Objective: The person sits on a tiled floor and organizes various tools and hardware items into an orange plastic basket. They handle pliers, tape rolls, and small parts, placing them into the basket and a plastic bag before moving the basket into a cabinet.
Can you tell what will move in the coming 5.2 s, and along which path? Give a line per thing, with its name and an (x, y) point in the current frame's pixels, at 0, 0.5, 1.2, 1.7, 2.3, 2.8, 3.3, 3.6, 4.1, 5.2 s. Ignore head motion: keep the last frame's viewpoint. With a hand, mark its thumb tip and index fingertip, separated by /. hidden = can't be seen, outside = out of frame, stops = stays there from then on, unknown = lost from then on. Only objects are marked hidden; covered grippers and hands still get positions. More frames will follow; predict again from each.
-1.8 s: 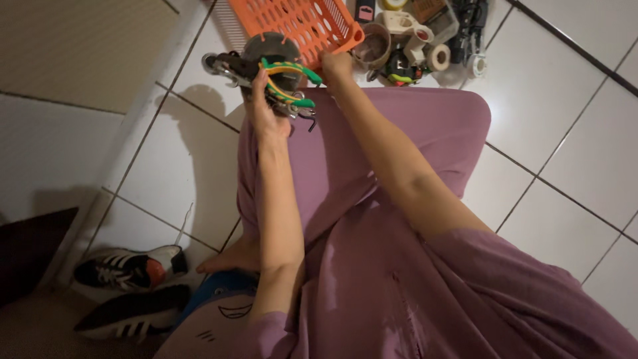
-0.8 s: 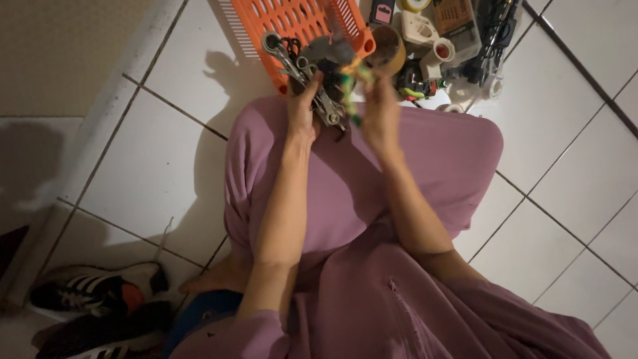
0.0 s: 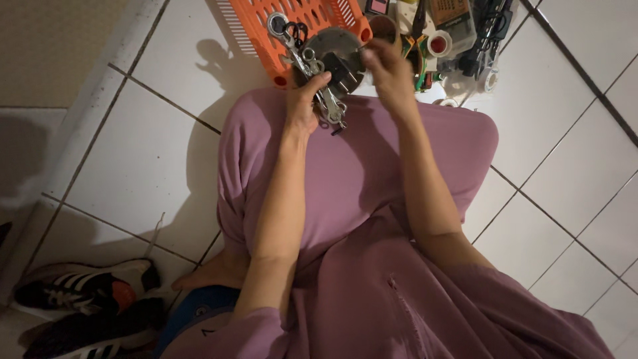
stack of grinding discs: (334, 57) (338, 60) outside outside hidden hidden hidden hidden hidden hidden
chrome ratchet wrench: (301, 58) (282, 66) (279, 67) (281, 70) (277, 54) (288, 51) (288, 49) (298, 59) (300, 63) (280, 63)
bunch of steel spanners: (325, 95) (317, 100) (299, 87) (300, 83) (302, 76) (319, 82) (315, 71) (320, 64) (341, 58) (331, 5)
black plug adapter: (338, 72) (314, 89) (307, 71) (308, 71) (316, 58) (364, 46) (412, 33) stops
small black scissors: (296, 34) (273, 43) (250, 39) (252, 34) (257, 32) (283, 28) (283, 26) (291, 26) (292, 30) (261, 34)
left hand: (327, 75)/(317, 56) (304, 72)/(311, 54) (298, 61)/(286, 53) (303, 60)/(299, 53) (300, 53)/(296, 48) (307, 62)/(311, 45) (288, 55)/(309, 39) (305, 53)/(315, 37) (324, 60)/(322, 52) (299, 54)/(287, 33)
right hand: (370, 56)/(369, 48) (356, 62)/(361, 50) outside outside (315, 71)/(321, 49) (422, 49)/(437, 32) (322, 88)/(327, 60) (324, 77)/(330, 57) (362, 55)/(336, 65) outside

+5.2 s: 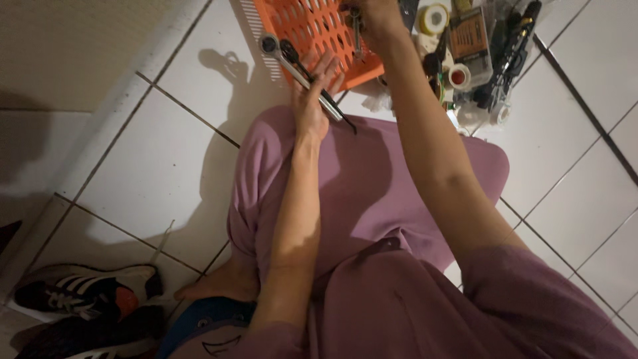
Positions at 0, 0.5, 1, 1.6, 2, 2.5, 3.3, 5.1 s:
chrome ratchet wrench: (301, 78) (307, 74) (318, 67) (286, 76) (320, 66) (325, 46) (356, 24) (356, 24)
bunch of steel spanners: (356, 28) (347, 12) (351, 23) stops
small black scissors: (290, 52) (301, 50) (320, 45) (372, 35) (406, 29) (449, 21) stops
left hand: (323, 73)/(312, 51) (329, 71)/(319, 50) (331, 73)/(333, 48) (303, 69)/(304, 61) (315, 69)/(335, 58) (324, 70)/(325, 48) (313, 69)/(330, 51) (282, 82)/(268, 72)
right hand: outside/(349, 0) (339, 37)/(339, 6) (340, 93)/(338, 80) (376, 26)/(377, 12) (480, 62)/(479, 44) (340, 82)/(343, 55) (376, 27)/(376, 14) (337, 49)/(336, 33)

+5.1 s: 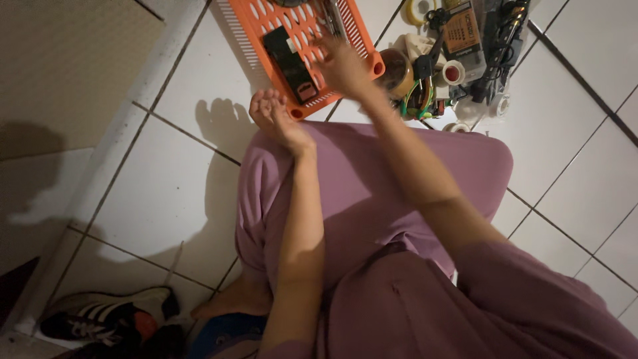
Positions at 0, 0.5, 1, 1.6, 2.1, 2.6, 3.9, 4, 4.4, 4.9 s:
yellow tape roll: (418, 10) (418, 10) (418, 10) (434, 3) (529, 62) hidden (457, 56) (444, 60) (390, 80) (361, 109)
black tape roll: hidden hidden hidden hidden (567, 67) (610, 76) (496, 55) (477, 59) (401, 81) (366, 116)
left hand: (273, 101)/(259, 92) (312, 96)/(303, 82) (311, 96)/(303, 81) (312, 95)/(304, 82) (429, 102)/(432, 91) (455, 84)/(463, 74) (461, 62)/(442, 48) (457, 62)/(431, 49) (394, 79)/(380, 69) (356, 112)/(346, 97)

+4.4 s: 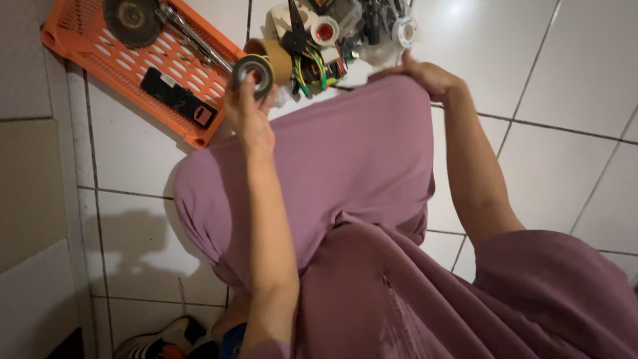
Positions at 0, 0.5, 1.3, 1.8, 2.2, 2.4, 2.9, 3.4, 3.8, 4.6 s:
yellow tape roll: (256, 75) (236, 119) (277, 90) (259, 82) (214, 104) (187, 110) (107, 47) hidden hidden (102, 35)
black tape roll: (252, 78) (229, 127) (273, 97) (260, 91) (212, 107) (181, 113) (91, 50) (106, 37) (95, 41) (95, 41)
white solder spool: (406, 32) (406, 32) (406, 32) outside (226, 102) (192, 107) (88, 45) (101, 31) (79, 37) (79, 37)
small blue battery: hidden hidden (428, 37) (436, 12) outside stops
left hand: (250, 77)/(244, 68) (222, 128)/(218, 114) (264, 96)/(260, 83) (257, 92)/(247, 75) (226, 112)/(210, 86) (196, 113)/(190, 88) (131, 123)/(137, 108) (137, 121)/(141, 111) (139, 113)/(135, 104) outside
right hand: (397, 55)/(379, 73) (414, 94)/(395, 98) (429, 46)/(437, 38) (378, 21)/(385, 9) (243, 114)/(220, 85) (210, 127)/(167, 95) (107, 60)/(71, 34) (138, 48)/(88, 11) (171, 50)/(136, 20) outside

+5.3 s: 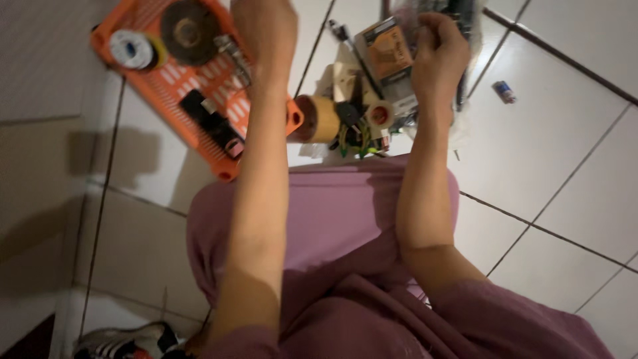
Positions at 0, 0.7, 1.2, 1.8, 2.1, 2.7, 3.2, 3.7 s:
green and yellow pliers: (351, 125) (351, 125) (351, 125) (351, 125) (351, 125) (351, 125) (369, 112) (239, 86)
cream electrical socket: (348, 82) (348, 82) (350, 80) (344, 57) (328, 49) hidden hidden hidden
brown packing tape roll: (317, 119) (317, 119) (317, 119) (317, 119) (317, 119) (307, 122) (308, 126) (310, 146)
right hand: (427, 27)/(423, 18) (418, 29)/(413, 28) (443, 29)/(436, 29) (389, 51)/(384, 48) (385, 47)/(382, 47) (371, 95)/(378, 94) (364, 125)/(381, 112) (244, 103)/(256, 98)

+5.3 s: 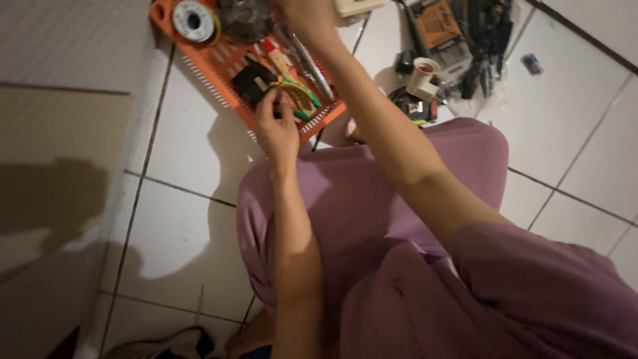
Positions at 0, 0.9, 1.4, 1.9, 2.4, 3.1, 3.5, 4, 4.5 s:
small clear bag of screws: (244, 12) outside stops
clear drill bit case with orange label: (440, 36) (449, 40) (437, 26) (443, 19) (405, 44) (392, 75) (315, 88) (247, 89) (258, 89)
left hand: (283, 95)/(278, 87) (435, 72)/(425, 44) (420, 40)/(405, 45) (417, 33)/(400, 28) (339, 62)/(356, 20) (344, 102)/(348, 88) (278, 119)/(290, 117) (269, 111)/(262, 101) (281, 107)/(282, 97)
right hand: (300, 1)/(306, 8) (488, 47)/(494, 35) (449, 48)/(453, 30) (466, 28)/(474, 9) (428, 51)/(435, 46) (421, 69)/(438, 17) (324, 72)/(318, 64) (271, 89)/(269, 78) (406, 56)/(403, 49)

